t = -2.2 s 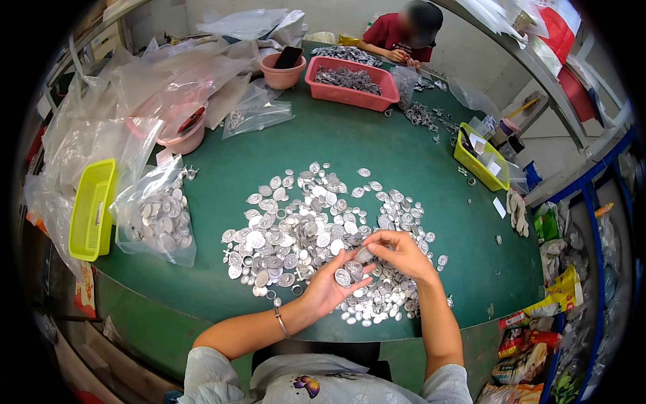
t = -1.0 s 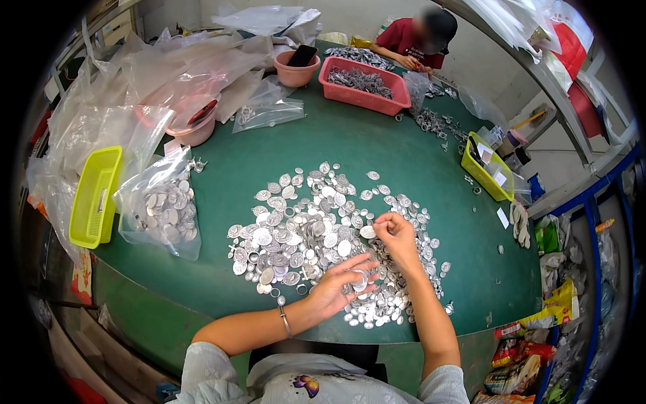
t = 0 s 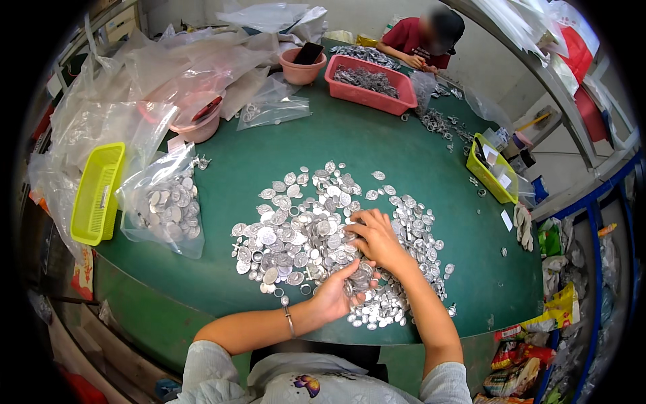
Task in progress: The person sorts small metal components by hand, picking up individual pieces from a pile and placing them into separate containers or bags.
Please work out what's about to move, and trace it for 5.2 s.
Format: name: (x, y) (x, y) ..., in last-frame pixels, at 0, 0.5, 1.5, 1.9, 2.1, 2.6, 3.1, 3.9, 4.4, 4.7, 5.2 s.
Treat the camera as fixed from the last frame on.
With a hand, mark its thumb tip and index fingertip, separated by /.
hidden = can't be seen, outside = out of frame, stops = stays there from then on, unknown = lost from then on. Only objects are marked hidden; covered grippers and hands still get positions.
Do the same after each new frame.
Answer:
handful of large silver oval medals: (359, 279) (354, 272) (359, 280) (360, 284) (358, 279) (356, 277) (358, 268) (165, 249) (165, 267) (148, 251) (154, 248)
left hand: (354, 260)/(371, 264) (347, 253)/(363, 254) (358, 255)/(374, 260) (358, 261)/(373, 268) (353, 255)/(370, 261) (349, 254)/(367, 253) (346, 248)/(368, 246) (143, 244)/(149, 231) (145, 254)/(148, 242) (132, 240)/(138, 230) (143, 232)/(151, 222)
right hand: (351, 243)/(351, 229) (367, 245)/(364, 236) (368, 237)/(370, 231) (343, 248)/(341, 236) (356, 233)/(358, 230) (360, 211)/(359, 200) (379, 248)/(373, 243) (382, 249)/(376, 248) (381, 252)/(375, 251) (373, 261)/(367, 258) (369, 264)/(363, 261)

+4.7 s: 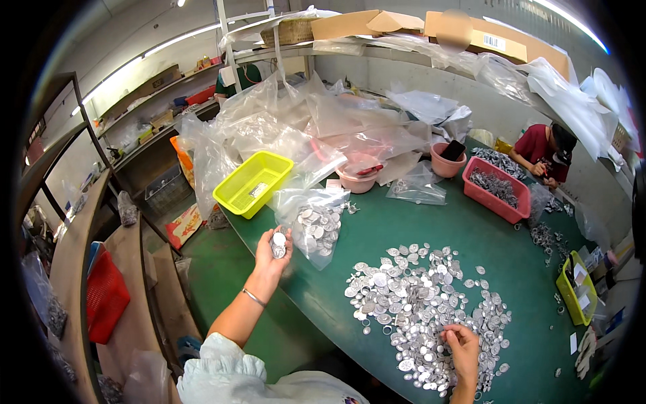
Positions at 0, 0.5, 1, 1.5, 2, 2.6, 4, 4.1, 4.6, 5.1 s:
handful of large silver oval medals: (279, 244) (285, 245) (298, 214) hidden hidden hidden hidden hidden hidden hidden
left hand: (271, 230)/(280, 226) (285, 230)/(294, 227) (286, 200)/(290, 200) (285, 215)/(285, 203) (389, 376)/(418, 366) (376, 336)/(399, 333) (434, 321)/(448, 316) (438, 331)/(454, 326) (439, 341)/(447, 361) (444, 347)/(453, 356)
right hand: (448, 333)/(444, 329) (444, 334)/(440, 330) (448, 332)/(444, 329) (454, 327)/(450, 323) (413, 375)/(428, 351) (474, 376)/(486, 362) (465, 356)/(478, 343) (473, 355)/(480, 346) (459, 360)/(466, 352) (461, 356)/(466, 353)

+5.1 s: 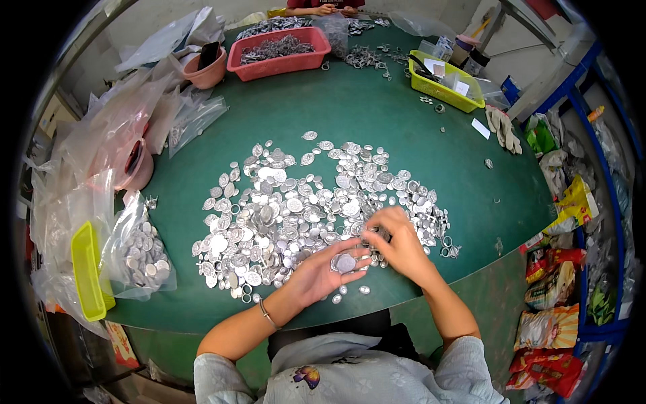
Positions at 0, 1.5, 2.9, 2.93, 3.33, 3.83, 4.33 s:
handful of large silver oval medals: (343, 264) (336, 259) (328, 257) (328, 257) (326, 257) stops
left hand: (339, 245)/(360, 240) (335, 238)/(352, 232) (316, 232)/(338, 225) (315, 232)/(338, 226) (314, 230)/(337, 223) (317, 232)/(338, 225) (316, 240)/(333, 232)
right hand: (366, 236)/(370, 228) (355, 220)/(354, 213) (366, 187)/(366, 179) (373, 184)/(373, 176) (370, 206)/(367, 200) (367, 189)/(369, 183) (383, 195)/(382, 183)

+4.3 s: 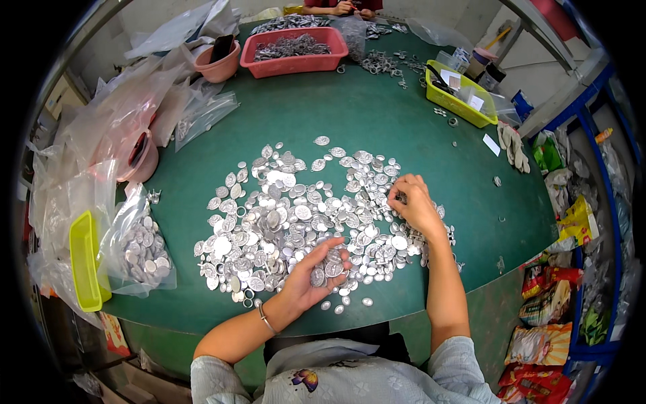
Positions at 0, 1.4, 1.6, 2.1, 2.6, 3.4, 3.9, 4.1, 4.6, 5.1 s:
handful of large silver oval medals: (328, 269) (333, 273) (335, 277) (336, 277) (334, 272) (336, 278) (339, 287) (342, 289) (344, 299) (343, 288)
left hand: (323, 249)/(340, 242) (325, 249)/(346, 250) (335, 256)/(354, 245) (342, 266)/(356, 249) (331, 254)/(350, 247) (333, 256)/(356, 257) (344, 272)/(366, 264) (349, 277)/(371, 268) (357, 287)/(373, 290) (343, 263)/(370, 270)
right hand: (391, 207)/(391, 194) (423, 220)/(429, 204) (418, 220)/(422, 206) (403, 220)/(412, 214) (411, 233)/(423, 222) (398, 247)/(397, 237) (398, 230)/(407, 223) (402, 225)/(412, 218) (355, 269)/(349, 251) (355, 272)/(352, 264)

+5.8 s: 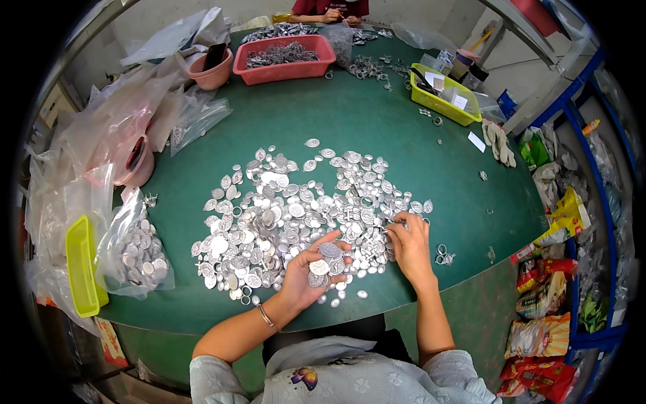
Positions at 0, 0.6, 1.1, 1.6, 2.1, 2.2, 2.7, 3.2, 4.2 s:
left hand: (319, 255)/(340, 235) (333, 255)/(346, 235) (325, 244)/(346, 237) (326, 243)/(346, 236) (323, 242)/(342, 234) (322, 241)/(341, 232) (324, 243)/(339, 230) (318, 234)/(335, 224) (105, 255)/(104, 244)
right hand: (391, 235)/(391, 226) (385, 239)/(392, 223) (384, 238)/(390, 225) (367, 236)/(369, 226) (357, 243)/(359, 234) (355, 248)/(352, 239) (362, 231)/(365, 225) (372, 240)/(367, 235) (364, 244)/(361, 245)

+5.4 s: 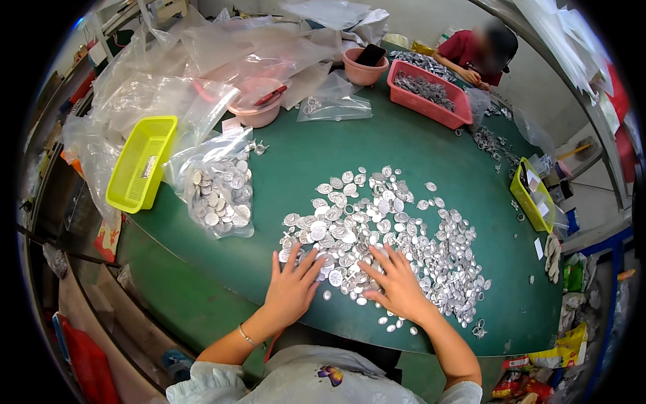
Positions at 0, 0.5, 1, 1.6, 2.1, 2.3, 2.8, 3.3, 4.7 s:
handful of large silver oval medals: hidden hidden hidden hidden (357, 245) (356, 288) (335, 333) (336, 329) (329, 331)
left hand: (315, 286)/(324, 260) (341, 262)/(343, 225) (338, 317)/(352, 287) (351, 349)/(364, 329) (338, 328)/(343, 302) (329, 314)/(341, 298) (330, 315)/(352, 311) (328, 313)/(348, 305) (324, 313)/(345, 308)
right hand: (365, 288)/(364, 262) (363, 223)/(367, 201) (392, 295)/(397, 269) (347, 250)/(350, 239) (357, 248)/(362, 242) (354, 286)/(354, 277) (359, 295)/(357, 282) (349, 302)/(346, 288) (344, 310)/(348, 299)

